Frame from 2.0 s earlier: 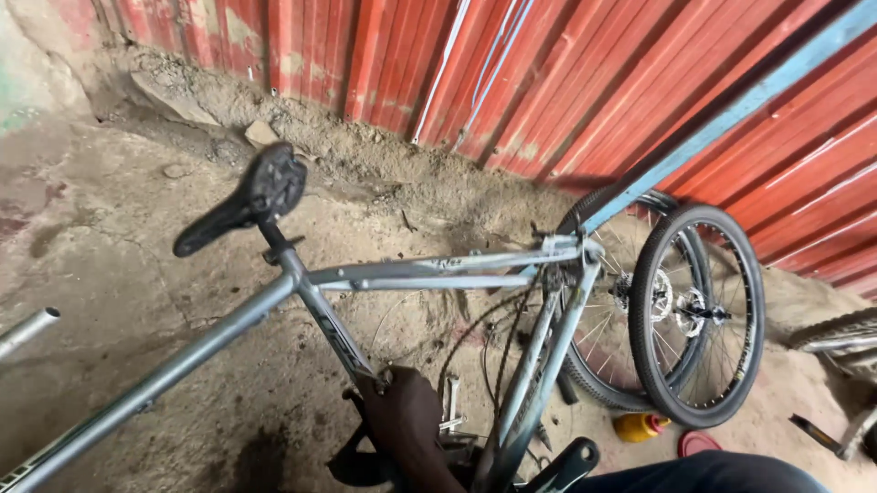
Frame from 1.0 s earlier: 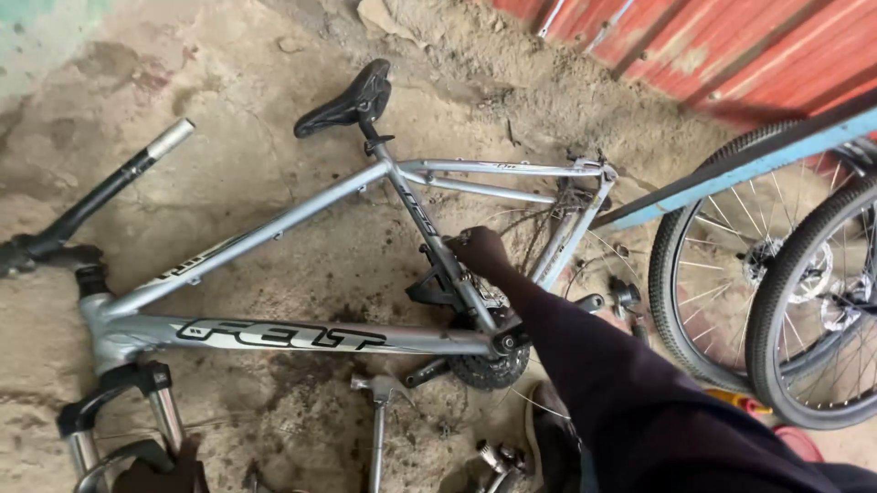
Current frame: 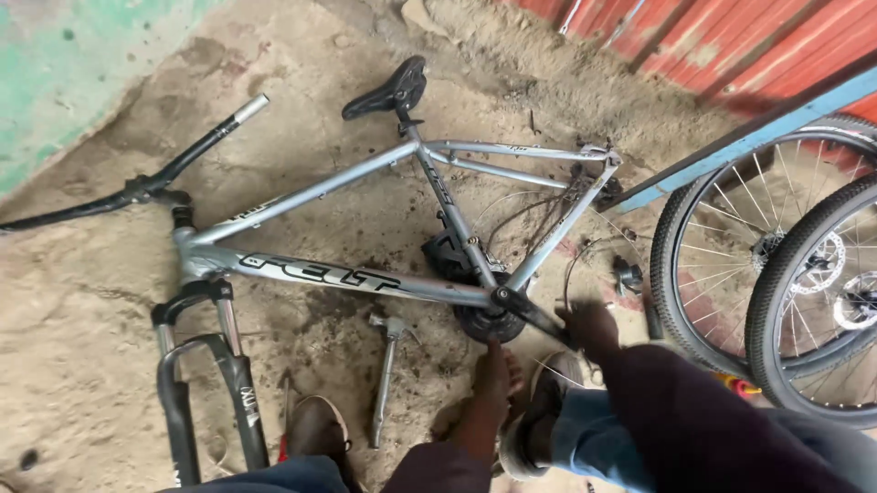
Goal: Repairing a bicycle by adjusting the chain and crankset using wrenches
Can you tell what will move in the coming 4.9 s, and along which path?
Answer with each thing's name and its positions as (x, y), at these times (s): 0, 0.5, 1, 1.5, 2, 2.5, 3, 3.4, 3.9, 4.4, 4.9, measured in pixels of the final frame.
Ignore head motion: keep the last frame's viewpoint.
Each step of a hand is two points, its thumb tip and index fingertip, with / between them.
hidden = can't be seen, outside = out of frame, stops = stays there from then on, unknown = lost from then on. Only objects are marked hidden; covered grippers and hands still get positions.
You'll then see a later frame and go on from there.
black crank arm: (534, 316) (509, 328) (515, 328) (520, 336) (516, 359) (516, 359) (516, 359) (516, 354) (521, 353) (519, 353) (519, 360)
silver open-end wrench: hidden hidden hidden (549, 334) (572, 367) (565, 289) (562, 293) hidden hidden hidden hidden
L-shaped metal hex key: hidden hidden hidden hidden hidden hidden hidden (547, 305) (536, 309) (527, 305) (525, 304)
left hand: (489, 338)/(513, 356) (500, 326)/(514, 343) (507, 323)/(520, 340) (511, 320)/(521, 347) (485, 326)/(499, 346) (471, 340)/(480, 349) (484, 336)/(500, 350) (501, 318)/(527, 338) (508, 318)/(532, 347) (509, 322)/(532, 350) (492, 325)/(522, 339)
right hand: (559, 312)/(570, 330) (545, 296)/(546, 324) (534, 289)/(538, 308) (540, 285)/(538, 308) (591, 335)/(582, 341) (568, 294)/(565, 298) (571, 274)/(584, 275) (555, 305)/(546, 311) (533, 315)/(536, 315) (523, 312)/(533, 314) (523, 303)/(529, 311)

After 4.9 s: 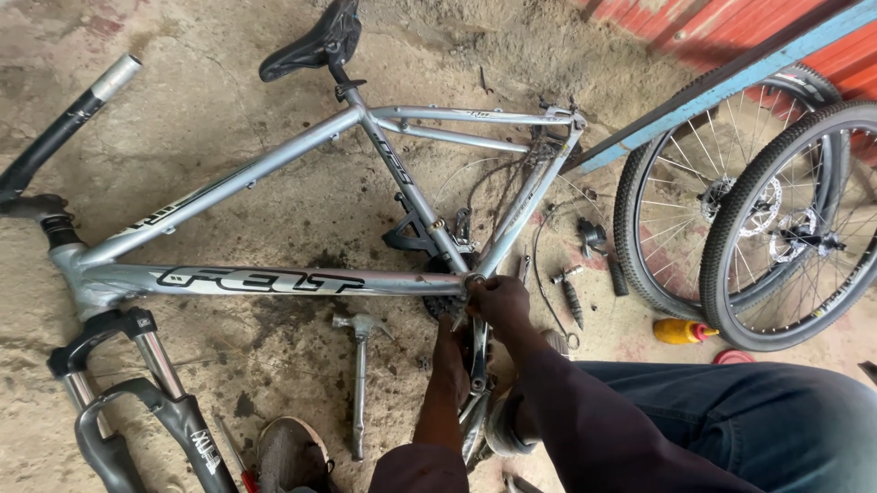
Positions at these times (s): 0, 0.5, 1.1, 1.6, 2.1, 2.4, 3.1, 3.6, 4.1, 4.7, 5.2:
black crank arm: (478, 342) (479, 337) (480, 345) (479, 346) (477, 339) (473, 346) (480, 325) (478, 349) (476, 349) (469, 334) (436, 305)
L-shaped metal hex key: (478, 285) (484, 286) (484, 290) (479, 291) (476, 301) (474, 302) (483, 312) hidden hidden (464, 298) hidden
left hand: (446, 313)/(479, 321) (453, 317)/(486, 329) (453, 318)/(486, 327) (454, 320)/(493, 342) (467, 332)/(491, 340) (467, 339)/(488, 348) (466, 289)/(468, 291) (508, 340)/(490, 327) (511, 332)/(495, 322) (427, 315)/(433, 323) (433, 326)/(416, 328)
right hand: (476, 285)/(483, 291) (486, 294)/(492, 298) (476, 295)/(485, 300) (474, 296)/(483, 302) (449, 308)/(487, 317) (450, 316)/(481, 320) (463, 334)/(478, 346) (474, 362)/(467, 370) (468, 361)/(478, 357) (488, 304)/(490, 312) (489, 283)/(489, 291)

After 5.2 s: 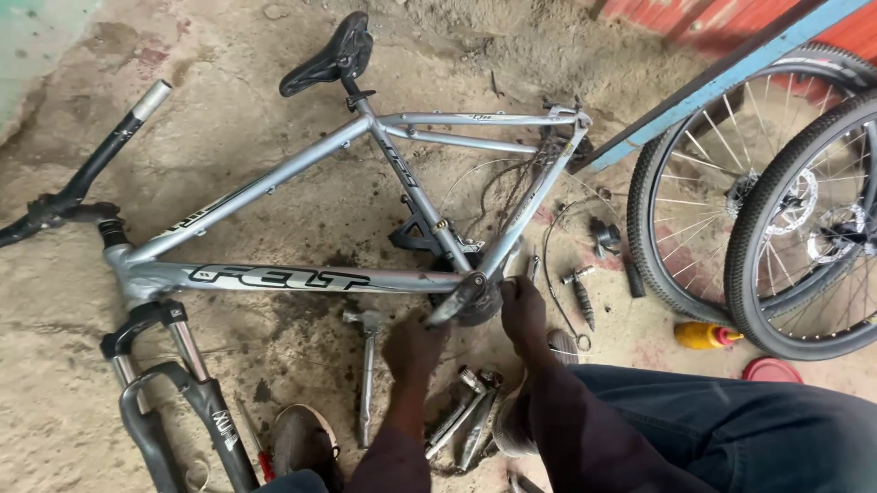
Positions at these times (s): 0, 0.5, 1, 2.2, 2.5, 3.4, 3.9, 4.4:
black crank arm: (454, 303) (450, 298) (454, 310) (480, 305) (482, 307) stops
left hand: (449, 323)/(433, 325) (422, 293)/(419, 321) (433, 307)/(442, 346) (454, 260)/(464, 260) (456, 257)/(467, 259) (466, 291)/(467, 290) (468, 282)/(465, 272) (482, 274)/(484, 266)
right hand: (503, 281)/(504, 289) (487, 289)/(483, 295) (478, 287)/(480, 298) (475, 311)/(474, 332) (477, 311)/(476, 331) (479, 310)/(477, 332) (477, 309)/(476, 330) (479, 306)/(476, 324)

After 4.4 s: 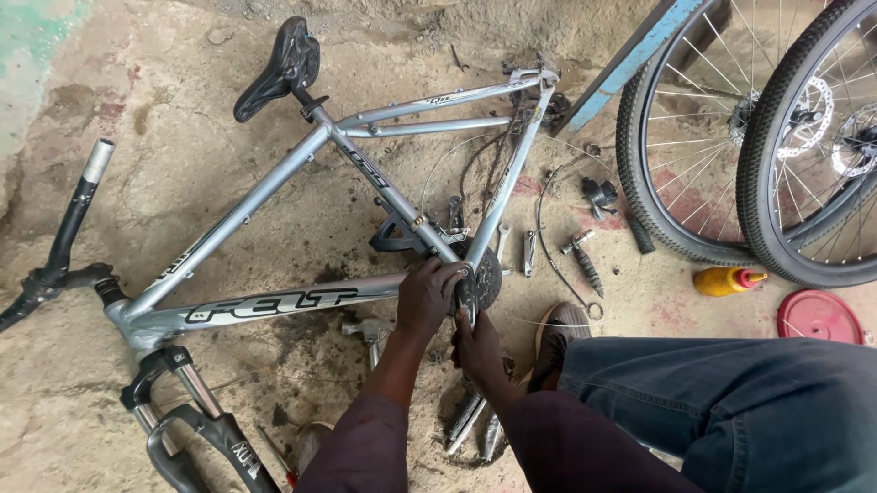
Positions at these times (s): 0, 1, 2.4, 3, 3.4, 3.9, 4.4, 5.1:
black crank arm: (469, 307) (473, 304) (475, 308) (471, 322) (444, 343) (412, 299) (446, 331) (459, 333)
L-shaped metal hex key: (456, 274) (460, 274) (457, 279) (463, 291) (448, 291) (438, 262) (445, 280) (473, 262)
left hand: (459, 275)/(462, 266) (466, 278)/(464, 276) (456, 284)/(481, 289) (453, 287)/(478, 302) (430, 354)/(455, 377) (364, 302)/(369, 305) (393, 305)/(414, 321) (439, 324)/(493, 332)
right hand: (460, 309)/(460, 327) (460, 313)/(456, 323) (479, 316)/(477, 360) (484, 308)/(485, 313) (450, 301)/(460, 299) (447, 266)/(435, 261) (440, 338)/(439, 329) (486, 255)/(486, 247)

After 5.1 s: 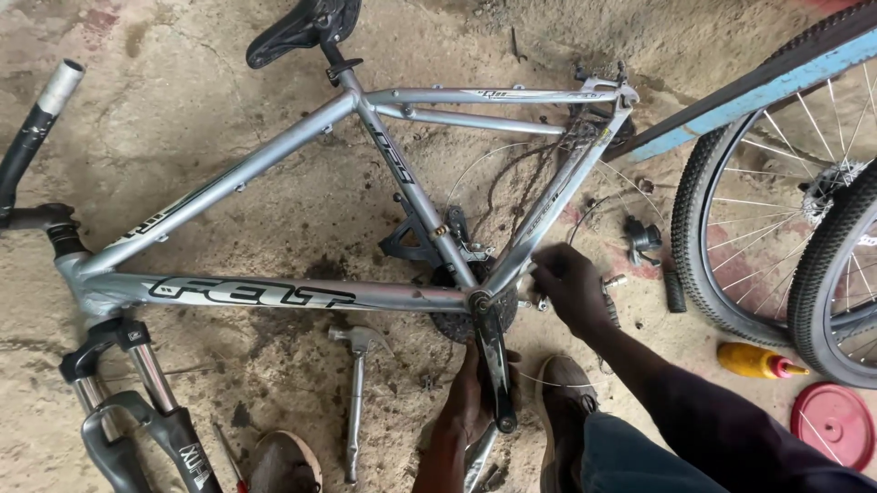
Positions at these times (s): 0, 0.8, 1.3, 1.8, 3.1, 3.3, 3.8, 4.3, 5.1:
L-shaped metal hex key: (514, 278) (506, 320) (478, 345) (488, 325) (491, 320) (488, 319) (505, 310) (497, 322) (495, 323)
left hand: (465, 340)/(521, 359) (440, 330)/(476, 336) (397, 348)/(438, 340) (417, 338)/(445, 337) (441, 325)/(449, 324) (467, 323)/(471, 311) (468, 319)/(472, 304) (471, 318)/(474, 304) (489, 319)/(480, 327)
right hand: (530, 274)/(531, 265) (510, 323)/(522, 315) (479, 382)/(495, 365) (486, 357)/(499, 341) (490, 349)/(508, 332) (488, 342)/(509, 341) (504, 315)/(507, 309) (495, 322)/(488, 319) (476, 338)/(488, 331)

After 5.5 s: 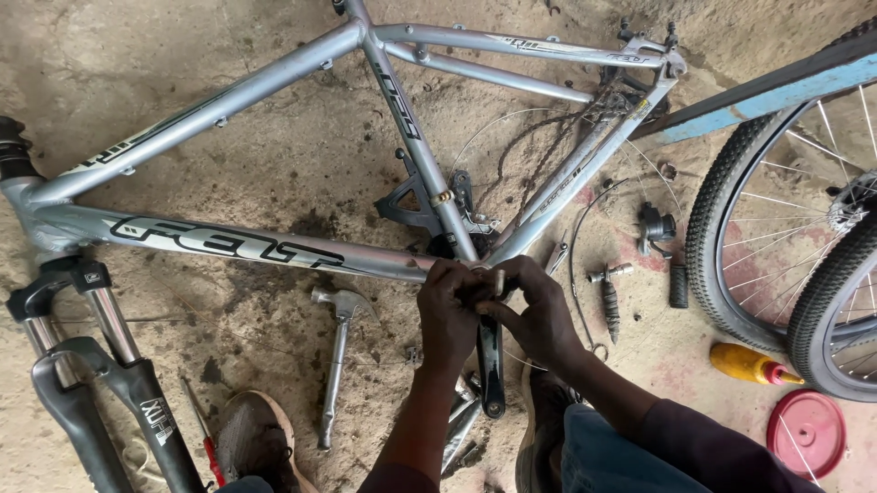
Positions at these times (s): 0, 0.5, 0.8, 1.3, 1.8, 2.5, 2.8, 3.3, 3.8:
black crank arm: (489, 345) (489, 345) (489, 345) (489, 345) (489, 345) (489, 345) (489, 345) (466, 340) (467, 320)
L-shaped metal hex key: (499, 282) (498, 280) (503, 289) (529, 261) (587, 238) (588, 244) stops
left hand: (489, 281)/(480, 287) (496, 284)/(487, 289) (492, 285)/(489, 285) (498, 291)/(495, 271) (485, 293)/(470, 291) (352, 144)/(346, 171) (112, 202)/(109, 185) (125, 291)/(131, 260) (272, 308)/(256, 289)
right hand: (477, 303)/(482, 281) (477, 300)/(484, 283) (482, 303)/(482, 285) (546, 255)/(536, 259) (588, 243)/(573, 234) (562, 255)/(549, 229) (548, 217)/(563, 210) (501, 270)/(483, 284) (465, 288)/(459, 305)

